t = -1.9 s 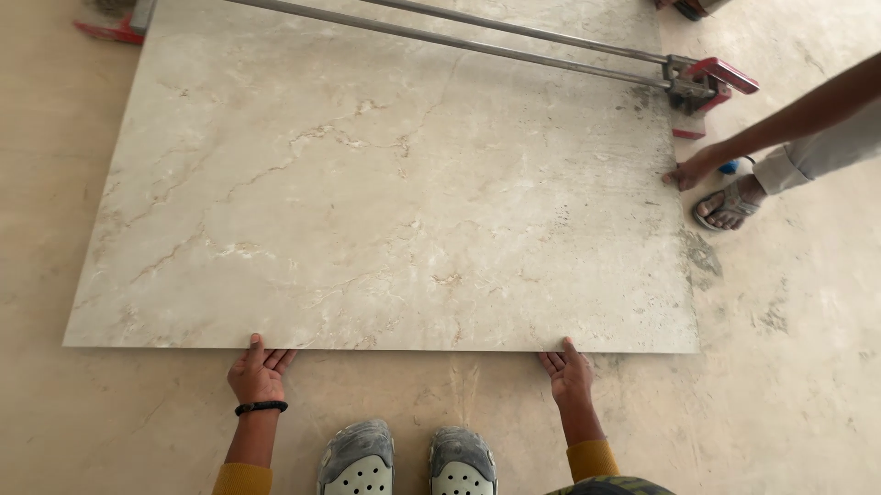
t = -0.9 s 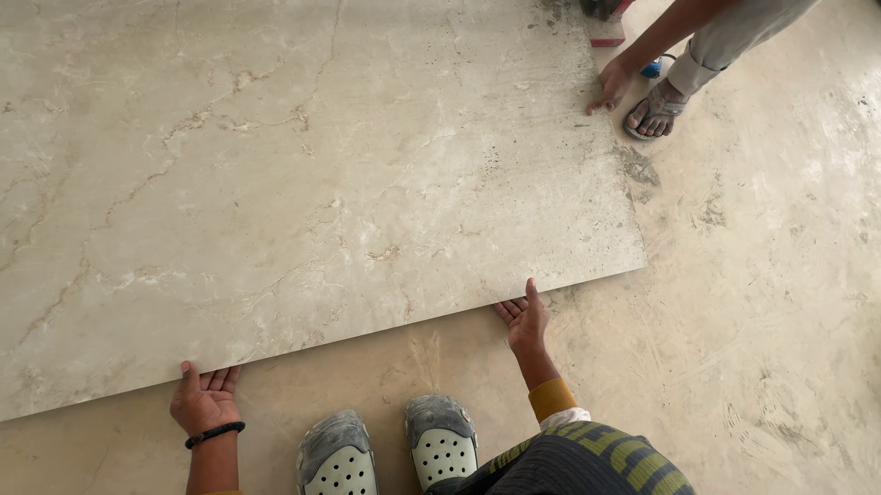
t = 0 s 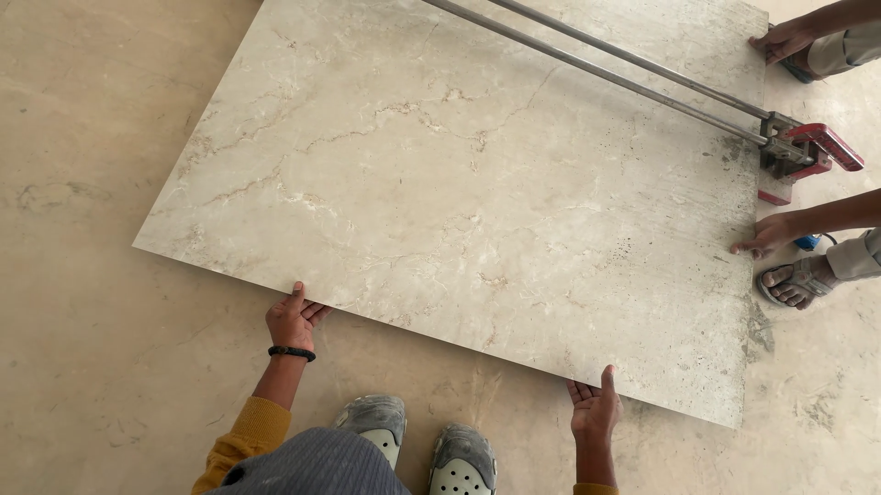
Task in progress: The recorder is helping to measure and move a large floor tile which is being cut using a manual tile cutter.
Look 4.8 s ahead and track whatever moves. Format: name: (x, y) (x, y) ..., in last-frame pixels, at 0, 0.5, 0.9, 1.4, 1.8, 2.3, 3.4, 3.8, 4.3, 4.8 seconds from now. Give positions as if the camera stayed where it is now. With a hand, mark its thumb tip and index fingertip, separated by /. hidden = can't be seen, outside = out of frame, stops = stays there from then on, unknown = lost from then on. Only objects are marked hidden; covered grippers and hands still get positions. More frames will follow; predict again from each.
left hand: (299, 283)/(309, 286) (295, 273)/(308, 282) (304, 283)/(315, 293) (307, 282)/(317, 293) (306, 285)/(314, 298) (290, 303)/(299, 307) (290, 283)/(291, 303) (292, 280)/(294, 296) (288, 277)/(292, 290) (298, 269)/(300, 288)
right hand: (612, 368)/(597, 368) (622, 377)/(609, 378) (605, 381)/(595, 384) (608, 380)/(597, 385) (612, 368)/(599, 373) (609, 364)/(591, 368) (601, 375)/(588, 386) (595, 372)/(587, 383) (593, 367)/(586, 379) (607, 362)/(595, 375)

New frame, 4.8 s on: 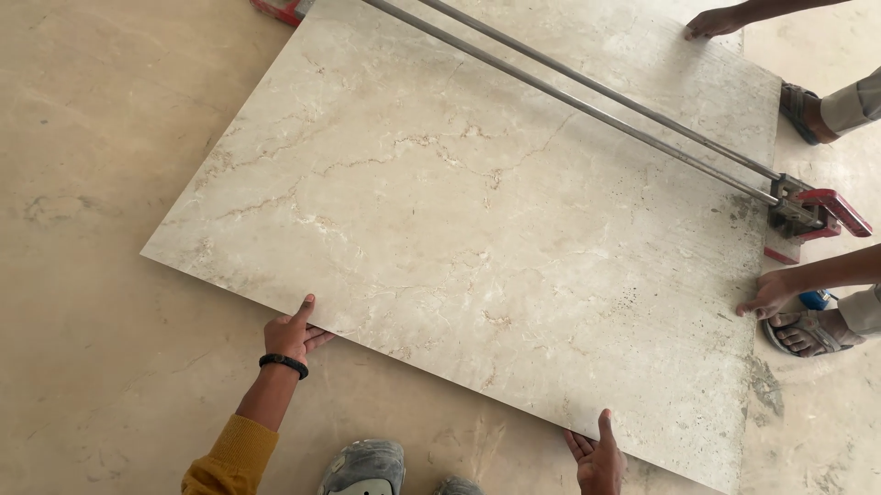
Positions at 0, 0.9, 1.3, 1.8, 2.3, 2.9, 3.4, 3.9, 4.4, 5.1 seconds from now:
large beige marble-patterned floor tile: (471, 220) (458, 217) (455, 215) (453, 221) (466, 220) (473, 225) (472, 225) (473, 227) (475, 227) (470, 216)
left hand: (312, 295)/(310, 314) (287, 314)/(293, 327) (287, 306)/(292, 317) (286, 307)/(287, 319) (303, 301)/(310, 314) (308, 296)/(317, 310) (308, 295)/(314, 310) (318, 296)/(324, 309) (314, 296)/(321, 307) (303, 297)/(309, 305)
right hand: (606, 409)/(593, 421) (605, 395)/(592, 408) (604, 389)/(584, 396) (596, 387)/(577, 397) (606, 400)/(594, 412) (616, 416)/(602, 428) (613, 414)/(602, 428) (609, 417)/(594, 428) (605, 419)/(591, 427) (607, 404)/(593, 408)

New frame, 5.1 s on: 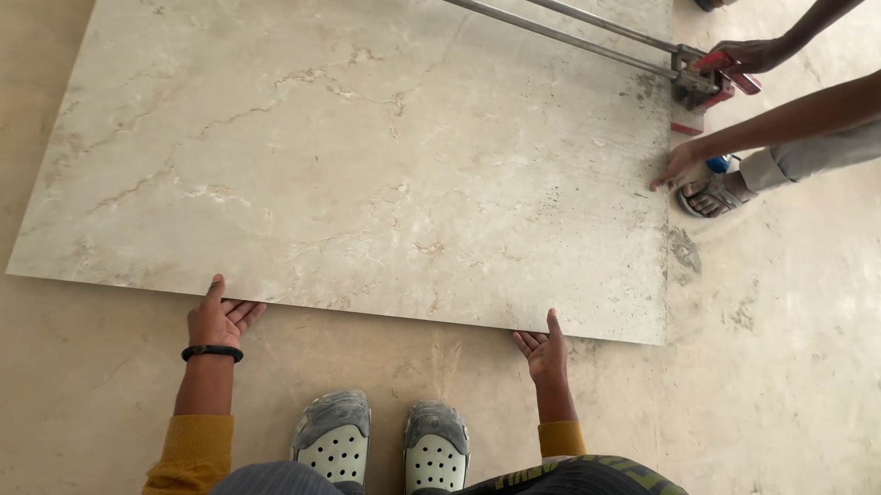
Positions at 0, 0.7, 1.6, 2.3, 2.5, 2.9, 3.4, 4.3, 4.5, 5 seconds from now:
left hand: (220, 275)/(232, 282) (209, 274)/(215, 283) (201, 275)/(214, 287) (205, 266)/(215, 277) (205, 268)/(212, 284) (207, 272)/(215, 283) (206, 276)/(215, 291) (224, 291)/(227, 296) stops

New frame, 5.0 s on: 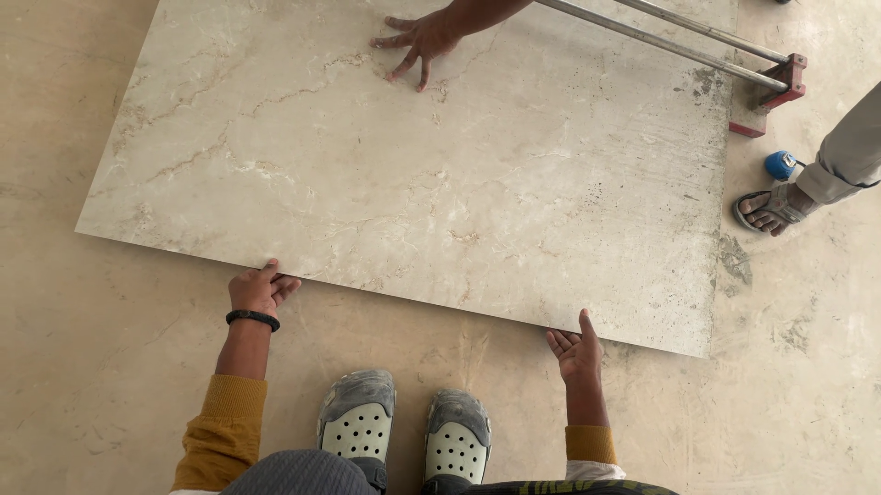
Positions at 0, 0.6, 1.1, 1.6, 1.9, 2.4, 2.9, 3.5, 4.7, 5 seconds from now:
large beige marble-patterned floor tile: (424, 140) (426, 141) (424, 144) (426, 149) (428, 144) (439, 145) (451, 149) (450, 166) (444, 167) (437, 169)
left hand: (273, 260)/(273, 268) (276, 260)/(276, 268) (272, 256)/(272, 269) (276, 255)/(274, 269) (282, 253)/(279, 267) (287, 249)/(285, 262) (290, 242)/(292, 258) (299, 251)/(300, 265) (282, 258)/(291, 280) (273, 265)/(289, 289)
right hand: (584, 312)/(574, 322) (583, 310)/(573, 321) (585, 309)/(573, 319) (577, 311)/(569, 326) (580, 310)/(573, 329) (581, 318)/(570, 335) (584, 322)/(574, 337) (590, 335)/(575, 353) (578, 335)/(561, 348) (578, 335)/(561, 348)

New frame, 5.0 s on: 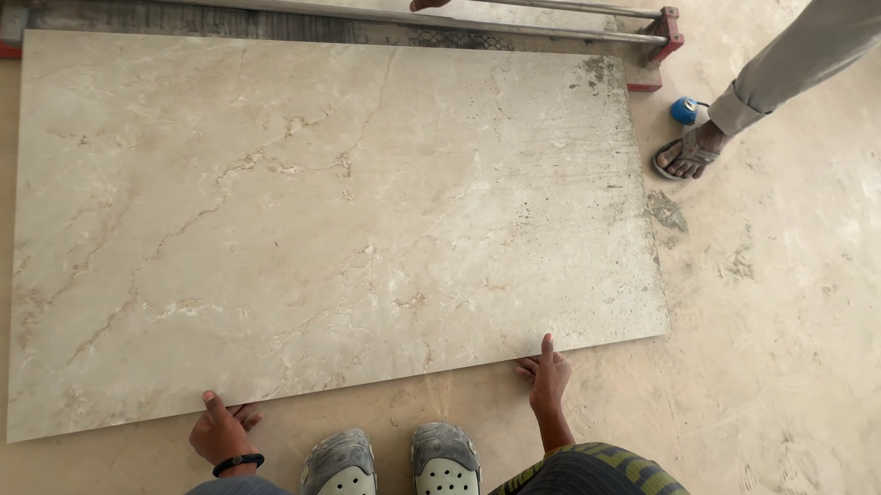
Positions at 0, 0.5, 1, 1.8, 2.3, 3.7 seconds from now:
large beige marble-patterned floor tile: (350, 217) (351, 221) (350, 223) (349, 229) (346, 232) (367, 237)
left hand: (205, 390)/(236, 403) (201, 398)/(237, 413) (197, 403)/(232, 418) (200, 409)/(232, 424) (197, 415)/(230, 432) (188, 427)/(240, 439)
right hand: (550, 336)/(538, 353) (557, 342)/(538, 355) (553, 342)/(537, 355) (553, 345)/(535, 358) (551, 345)/(535, 360) (597, 332)/(577, 356)

